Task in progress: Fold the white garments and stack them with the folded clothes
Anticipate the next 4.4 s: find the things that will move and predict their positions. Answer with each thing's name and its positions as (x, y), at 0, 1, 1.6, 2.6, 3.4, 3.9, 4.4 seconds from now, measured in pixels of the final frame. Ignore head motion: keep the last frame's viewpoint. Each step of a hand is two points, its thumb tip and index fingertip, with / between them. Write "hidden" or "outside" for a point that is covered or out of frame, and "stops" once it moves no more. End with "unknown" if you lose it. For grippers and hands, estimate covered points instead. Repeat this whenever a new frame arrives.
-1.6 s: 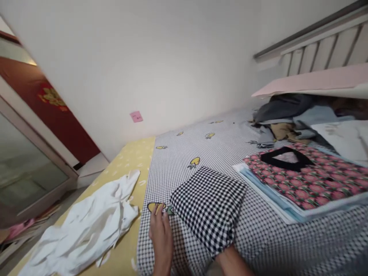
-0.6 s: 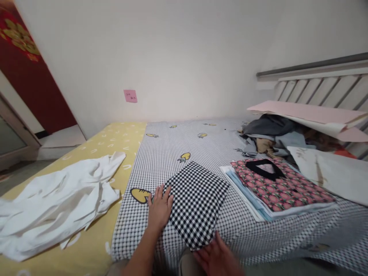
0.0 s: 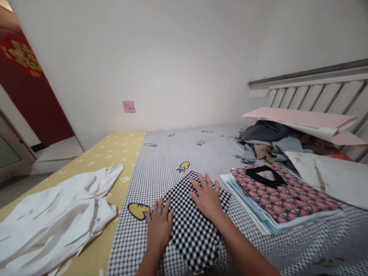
black-and-white checkered garment: (194, 222) (194, 222) (194, 222) (194, 222) (199, 207) outside (200, 242)
left hand: (170, 212)/(169, 201) (206, 248)/(210, 233) (178, 215)/(172, 201) (178, 215)/(172, 202) (180, 240)/(198, 230) outside (162, 235)/(168, 226)
right hand: (192, 193)/(190, 180) (192, 199)/(193, 187) (193, 196)/(193, 183) (228, 219)/(223, 206) (254, 262)/(238, 248) unknown

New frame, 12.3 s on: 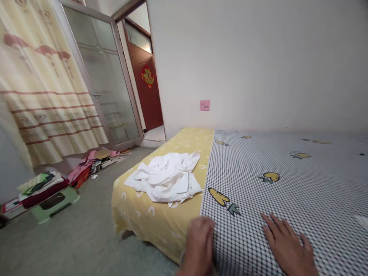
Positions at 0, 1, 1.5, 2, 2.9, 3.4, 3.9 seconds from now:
white short-sleeved shirt: (167, 184) (205, 240) (240, 239) (289, 238) (309, 248) outside outside
white blouse with drawstrings: (173, 166) (173, 166) (173, 166) (173, 166) (166, 179) (169, 183) (169, 183)
left hand: (212, 234)/(216, 224) outside unknown

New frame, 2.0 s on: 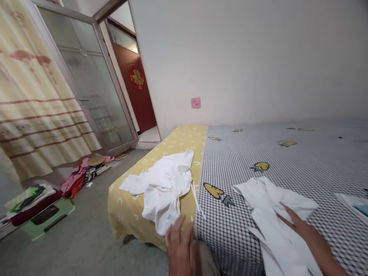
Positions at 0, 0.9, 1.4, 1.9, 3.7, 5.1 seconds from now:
white short-sleeved shirt: (279, 222) (296, 230) (325, 270) outside (284, 268) outside
left hand: (186, 231)/(193, 218) (183, 186)/(183, 184) (265, 273)/(253, 258) outside (241, 273)/(244, 265) outside/(257, 248)
right hand: (282, 209)/(285, 205) (319, 212)/(310, 208) outside/(324, 274) outside unknown

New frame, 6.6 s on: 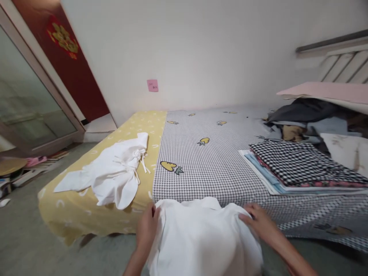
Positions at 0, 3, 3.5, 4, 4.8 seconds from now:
white short-sleeved shirt: (204, 238) (192, 185) stops
left hand: (159, 205)/(154, 212) (151, 209)/(150, 206) unknown
right hand: (240, 210)/(239, 212) (237, 209)/(229, 200) unknown

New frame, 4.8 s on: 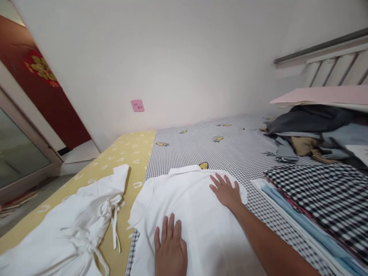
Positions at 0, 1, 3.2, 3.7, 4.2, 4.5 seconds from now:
white short-sleeved shirt: (195, 226) (195, 226) (207, 228) (210, 239) outside outside
left hand: (175, 240)/(179, 222) outside unknown
right hand: (213, 185)/(212, 177) outside (145, 201)/(150, 207) (189, 191)/(191, 191) outside outside

